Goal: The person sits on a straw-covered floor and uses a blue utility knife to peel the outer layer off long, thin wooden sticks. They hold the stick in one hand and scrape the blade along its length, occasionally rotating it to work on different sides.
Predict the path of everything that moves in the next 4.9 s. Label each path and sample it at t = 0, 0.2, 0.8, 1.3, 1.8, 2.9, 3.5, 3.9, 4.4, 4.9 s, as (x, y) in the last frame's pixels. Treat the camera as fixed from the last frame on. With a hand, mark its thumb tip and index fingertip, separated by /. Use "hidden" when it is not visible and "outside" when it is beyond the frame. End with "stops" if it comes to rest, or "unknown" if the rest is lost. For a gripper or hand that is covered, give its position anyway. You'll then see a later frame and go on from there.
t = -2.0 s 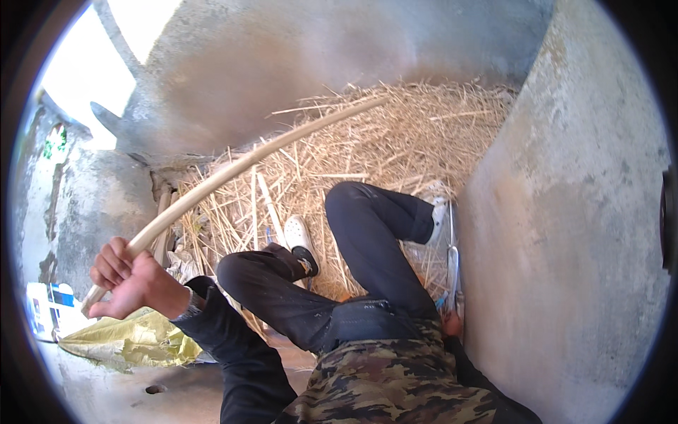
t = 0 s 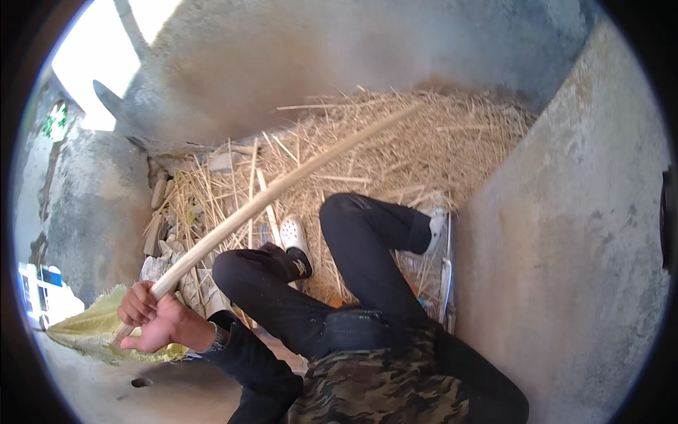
long thin wooden stick: (275, 190) (283, 187) (285, 192) (284, 197) (278, 212) (335, 149) (329, 150) (331, 158) (336, 163) (336, 174)
blue utility knife: hidden hidden hidden hidden (426, 230) (368, 137) (365, 134) (365, 148) (364, 155) (370, 149)
left hand: (119, 348)/(138, 328) (116, 341)/(138, 322) (120, 331)/(145, 308) (128, 331)/(153, 309) (138, 350)/(158, 327) (331, 188)/(335, 188) (335, 156)/(345, 154) (335, 173)/(344, 170) (337, 202)/(345, 195) (331, 250)/(341, 234)
right hand: (427, 304)/(429, 308) (424, 312)/(426, 316) (412, 299)/(417, 303) (428, 294)/(432, 300) (454, 205)/(447, 205) (347, 112)/(354, 125) (355, 137)/(367, 135) (347, 155)/(376, 156) (340, 168)/(373, 163) (353, 151)/(383, 154)

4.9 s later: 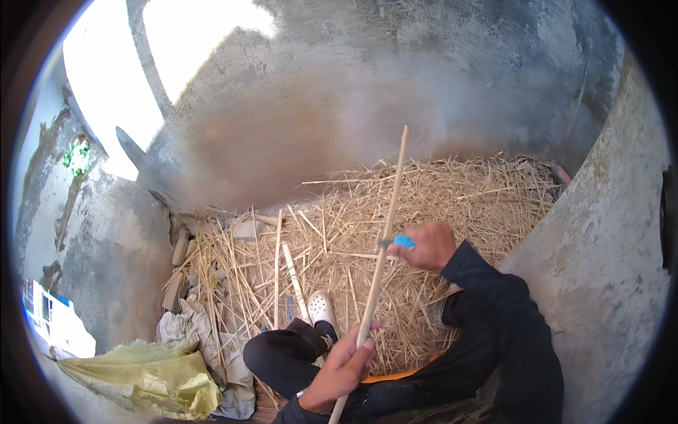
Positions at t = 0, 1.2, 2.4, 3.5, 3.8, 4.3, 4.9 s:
long thin wooden stick: (378, 271) (368, 285) (368, 290) (403, 287) (418, 287) (354, 268) (359, 288)
blue utility knife: (407, 242) (390, 297) (390, 298) (446, 168) (460, 167) (436, 202) (388, 265)
left hand: (374, 342)/(382, 326) (368, 342)/(370, 320) (362, 352)/(353, 324) (383, 383)/(377, 354) (390, 389)/(390, 361) (348, 356)/(356, 334) (361, 347)/(367, 326)
right hand: (392, 247)/(417, 244) (370, 310)/(395, 297) (372, 301)/(399, 290) (428, 175)/(449, 175) (445, 164)/(463, 168) (430, 161)/(441, 184) (368, 281)/(396, 273)

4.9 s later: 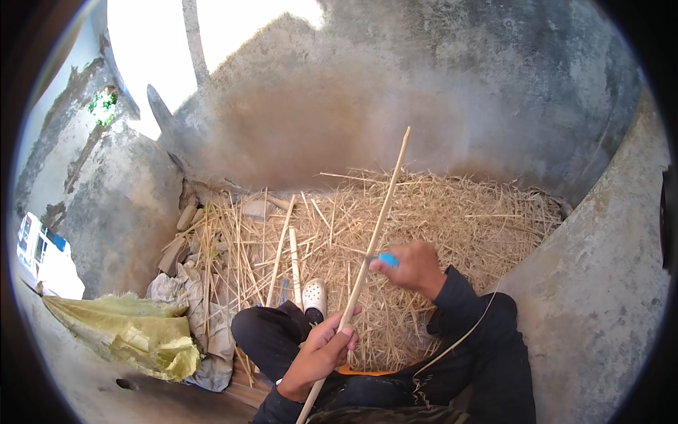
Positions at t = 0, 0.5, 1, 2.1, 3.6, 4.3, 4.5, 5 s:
long thin wooden stick: (361, 276) (366, 274) (362, 279) (391, 290) (372, 279) (364, 280) (372, 283) (399, 296)
blue utility knife: (391, 260) (384, 276) (390, 264) (446, 196) (400, 246) (387, 279) (415, 224) (402, 246)
left hand: (352, 330)/(361, 314) (357, 334)/(364, 316) (354, 337)/(360, 317) (363, 372)/(368, 348) (362, 334)/(366, 309) (353, 338)/(353, 308) (355, 348)/(356, 318) (366, 372)/(373, 346)
right hand: (370, 271)/(397, 269) (367, 279)/(392, 273) (369, 274)/(397, 268) (429, 188)/(443, 204) (376, 259)/(405, 261) (371, 275)/(398, 272) (396, 229)/(419, 237) (477, 168)/(480, 196)

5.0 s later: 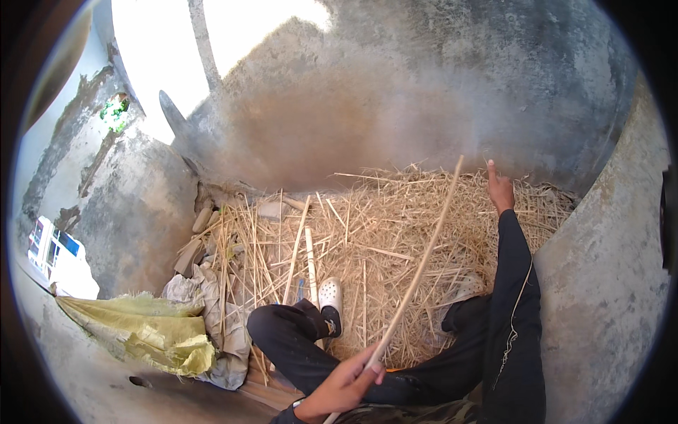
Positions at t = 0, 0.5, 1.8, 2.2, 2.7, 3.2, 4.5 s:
long thin wooden stick: (411, 288) (373, 272) (403, 273) (423, 283) (381, 294) (364, 275) (398, 287)
blue utility knife: (413, 240) (398, 263) (448, 193) (479, 173) (494, 195) (422, 230) (444, 208)
left hand: (379, 364)/(386, 339) (356, 318)/(373, 307) (376, 348)/(387, 331) (387, 364)/(398, 345) (354, 374)/(363, 359) (342, 316)/(366, 317) (372, 342)/(387, 340)
right hand: (484, 162)/(488, 191) (375, 281)/(405, 271) (430, 193)/(450, 200) (465, 168)/(480, 182) (489, 180)/(495, 201) (407, 232)/(425, 243) (426, 206)/(440, 221)

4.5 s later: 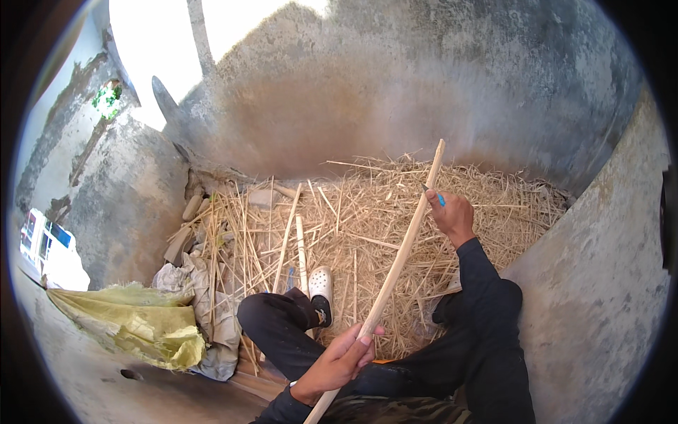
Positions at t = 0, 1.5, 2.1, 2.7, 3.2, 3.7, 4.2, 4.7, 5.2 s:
long thin wooden stick: (392, 278) (379, 267) (370, 278) (368, 281) (381, 285) (367, 284) (364, 284) (379, 285) (377, 273)
blue utility knife: (440, 199) (415, 225) (409, 223) (395, 253) (416, 223) (391, 262) (398, 246) (425, 208) (423, 209)
left hand: (366, 334)/(381, 332) (358, 327)/(373, 327) (358, 341)/(362, 315) (352, 343)/(350, 315) (361, 349)/(360, 319) (350, 344)/(349, 315) (348, 345)/(345, 314) (357, 355)/(357, 320) (357, 335)/(366, 318)
right hand: (421, 197)/(435, 212) (401, 225)/(425, 229) (386, 234)/(407, 239) (377, 257)/(402, 258) (398, 221)/(421, 237) (371, 270)/(395, 271) (381, 250)/(404, 257) (410, 206)/(430, 217) (449, 175)/(460, 201)

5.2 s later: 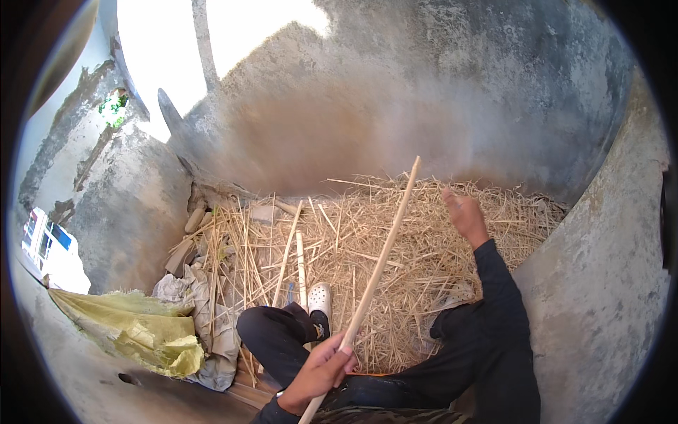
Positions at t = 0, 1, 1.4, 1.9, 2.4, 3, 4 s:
long thin wooden stick: (372, 287) (376, 288) (379, 288) (395, 289) (415, 298) (370, 285) (381, 285)
blue utility knife: (418, 226) (414, 227) (420, 225) (444, 201) (426, 228) (397, 266) (424, 225)
left hand: (352, 346)/(362, 331) (358, 351)/(358, 325) (358, 358)/(355, 330) (365, 369)/(363, 339) (362, 395)/(368, 376) (353, 338)/(356, 317) (355, 363)/(354, 332)
right hand: (444, 193)/(455, 217) (395, 235)/(415, 246) (397, 234)/(416, 244) (431, 192)/(443, 209) (497, 181)/(501, 204) (377, 276)/(404, 276) (408, 222)/(424, 238)

